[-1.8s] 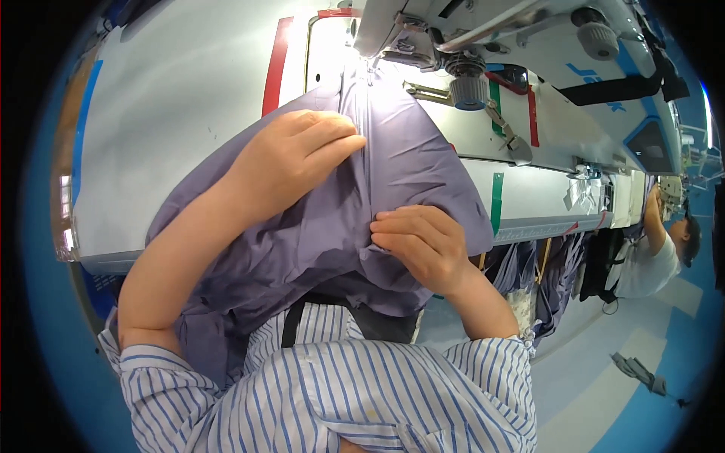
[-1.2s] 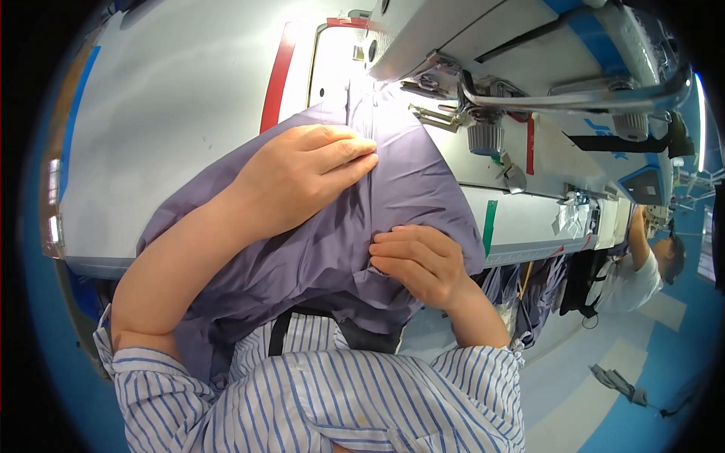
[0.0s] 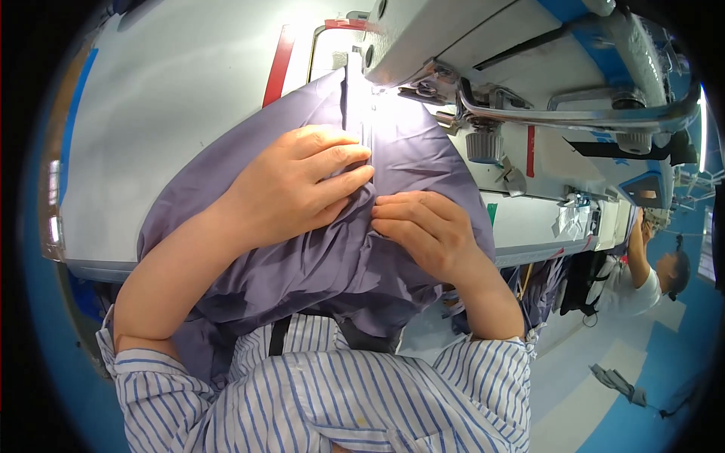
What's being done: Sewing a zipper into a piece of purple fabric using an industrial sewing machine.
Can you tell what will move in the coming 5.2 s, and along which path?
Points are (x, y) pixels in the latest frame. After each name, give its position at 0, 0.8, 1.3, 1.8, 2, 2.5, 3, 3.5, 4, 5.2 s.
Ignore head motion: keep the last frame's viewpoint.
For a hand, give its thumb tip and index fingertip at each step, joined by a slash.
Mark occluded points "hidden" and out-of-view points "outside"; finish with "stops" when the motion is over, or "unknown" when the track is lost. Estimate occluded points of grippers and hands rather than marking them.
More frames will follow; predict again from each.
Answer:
purple garment with zipper: (340, 226) (321, 207) (332, 204) (336, 241) (338, 239) (346, 232) (345, 213) (341, 218) (344, 212) (343, 205)
left hand: (333, 196)/(365, 171) (328, 280)/(343, 259) (351, 265)/(363, 254) (329, 217)/(354, 199) (331, 214)/(354, 197) (341, 201)/(372, 183) (345, 178)/(373, 156) (339, 191)/(361, 170) (339, 182)/(355, 162) (341, 165)/(354, 144)
right hand: (389, 237)/(381, 221) (388, 224)/(386, 211) (389, 232)/(385, 222) (386, 233)/(380, 221) (384, 232)/(379, 220) (389, 233)/(382, 223) (392, 206)/(384, 195) (388, 197)/(383, 187) (387, 197)/(381, 188) (384, 175)/(380, 166)

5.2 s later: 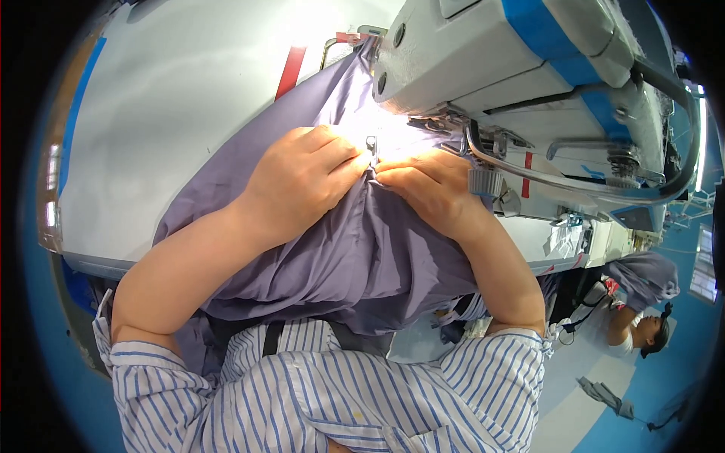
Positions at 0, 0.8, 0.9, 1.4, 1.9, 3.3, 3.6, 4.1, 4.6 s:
purple garment with zipper: (346, 217) (348, 222) (348, 221) (347, 211) (347, 225) (343, 228) (341, 229) (350, 213) (346, 241)
left hand: (346, 179)/(360, 160) (345, 189)/(360, 172) (346, 186)/(361, 170) (349, 171)/(362, 153) (341, 206)/(360, 157) (383, 351)/(359, 341) (382, 347)/(356, 339) (374, 291)/(371, 304) (364, 218)/(398, 204)
right hand: (386, 190)/(383, 182) (388, 189)/(385, 178) (389, 187)/(385, 176) (388, 169)/(385, 160) (389, 216)/(385, 177) (409, 284)/(422, 275) (371, 301)/(396, 300) (368, 312)/(384, 312) (377, 280)/(374, 245)

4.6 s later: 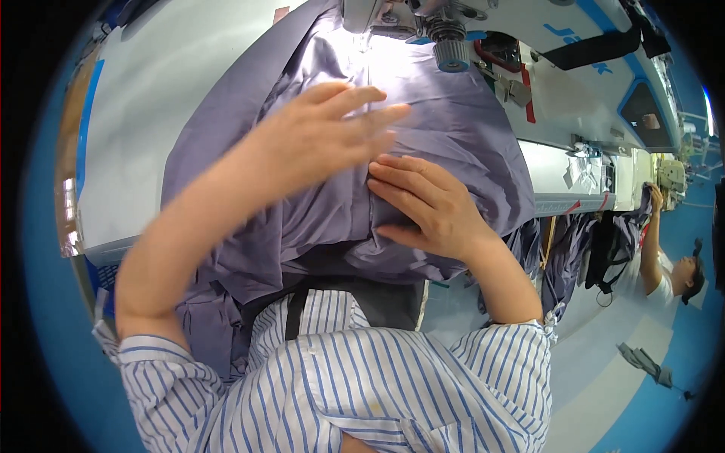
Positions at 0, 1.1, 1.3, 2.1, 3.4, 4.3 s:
purple garment with zipper: (346, 181) (345, 157) (346, 156) (344, 148) (340, 147) (319, 154)
left hand: (359, 153)/(391, 132) (336, 119)/(362, 91) (335, 118)/(360, 87) (337, 116)/(363, 87) (335, 112)/(354, 84) (277, 211)/(294, 153)
right hand: (388, 226)/(376, 183) (391, 199)/(385, 186) (391, 198)/(386, 186) (392, 189)/(388, 177) (392, 145)/(387, 133) (437, 237)/(431, 156)

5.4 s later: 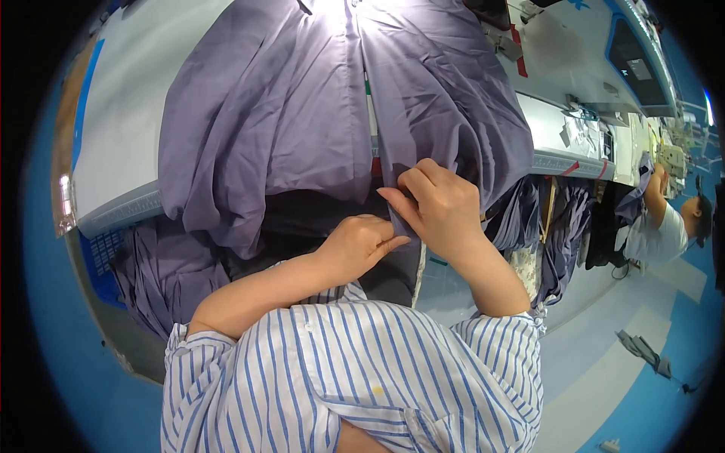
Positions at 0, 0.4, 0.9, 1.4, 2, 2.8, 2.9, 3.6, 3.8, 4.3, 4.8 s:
purple garment with zipper: (346, 119) (341, 110) (351, 135) (335, 86) (330, 64) (318, 29) (315, 28) (328, 82) (338, 85) (344, 94) (342, 106)
left hand: (406, 242)/(383, 242) (381, 182)/(394, 201) (348, 112)/(365, 98) (338, 135)/(346, 121) (341, 114)/(349, 104) (337, 71)/(342, 60) (336, 66)/(340, 55) (326, 209)/(337, 171) (339, 210)/(343, 183) (354, 180)/(369, 164) (354, 189)/(360, 180)
right hand: (388, 191)/(407, 188) (383, 222)/(394, 215) (388, 174)/(375, 141) (389, 154)/(380, 138) (385, 139)/(375, 124) (383, 94)/(373, 81) (384, 91)/(372, 78) (413, 192)/(415, 152) (411, 191)/(409, 176) (385, 181)/(388, 165) (380, 186)/(378, 174)

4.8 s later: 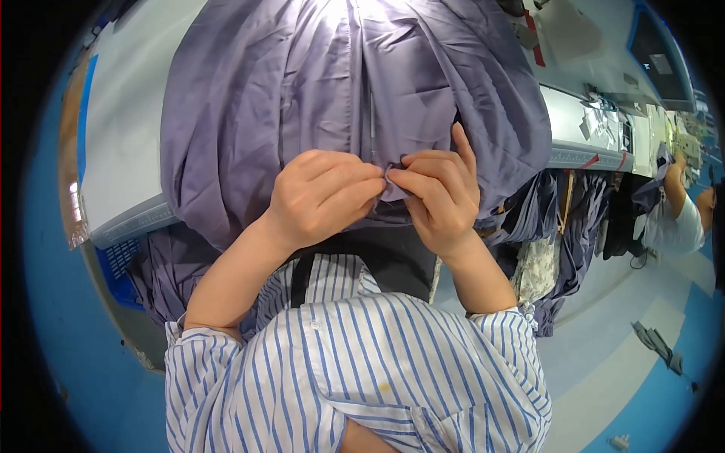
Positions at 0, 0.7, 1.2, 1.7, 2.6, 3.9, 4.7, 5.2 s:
purple garment with zipper: (351, 104) (345, 107) (348, 109) (346, 107) (344, 109) (338, 58) (330, 54) (307, 42)
left hand: (368, 191)/(374, 183) (367, 193)/(380, 177) (379, 193)/(383, 183) (369, 202)/(377, 182) (355, 188)/(369, 166) (355, 151)/(371, 136) (349, 124)/(363, 111) (344, 99)/(360, 84)
right hand: (395, 187)/(393, 175) (397, 194)/(396, 183) (396, 195)/(401, 185) (398, 192)/(399, 182) (397, 185)/(401, 183) (402, 152)/(400, 139) (397, 125)/(389, 111) (391, 99)/(386, 86)

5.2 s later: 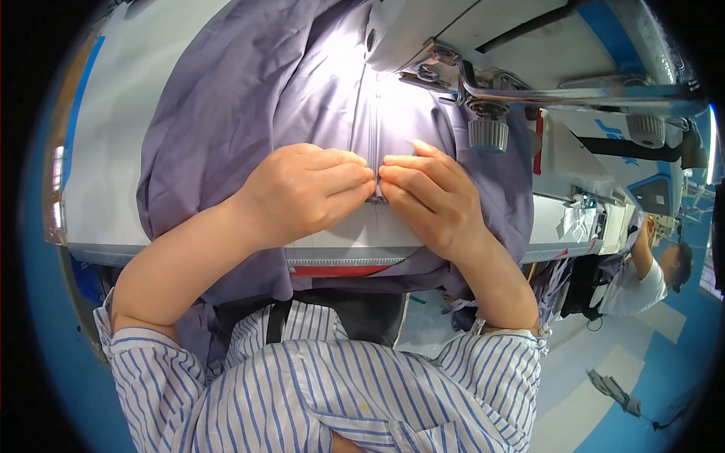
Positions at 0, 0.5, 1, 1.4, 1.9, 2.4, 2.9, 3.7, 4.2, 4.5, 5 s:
purple garment with zipper: (323, 119) (312, 103) (286, 81) (264, 70) (258, 64) (237, 187) (279, 230) (283, 332) (373, 388) (195, 348) (224, 343)
left hand: (349, 194)/(367, 183) (345, 180)/(366, 162) (345, 154)/(368, 135) (337, 130)/(366, 110) (333, 109)/(348, 102) (313, 105)/(315, 91) (160, 135)/(136, 102) (311, 411)/(316, 401) (296, 329)/(321, 314) unknown
right hand: (392, 199)/(392, 190) (394, 180)/(388, 164) (399, 157)/(388, 140) (401, 130)/(388, 108) (402, 123)/(394, 100) (395, 160)/(391, 146) (360, 307)/(345, 295) (348, 325)/(284, 306) (386, 384)/(376, 349) (378, 419)/(362, 421) (275, 360)/(267, 333)

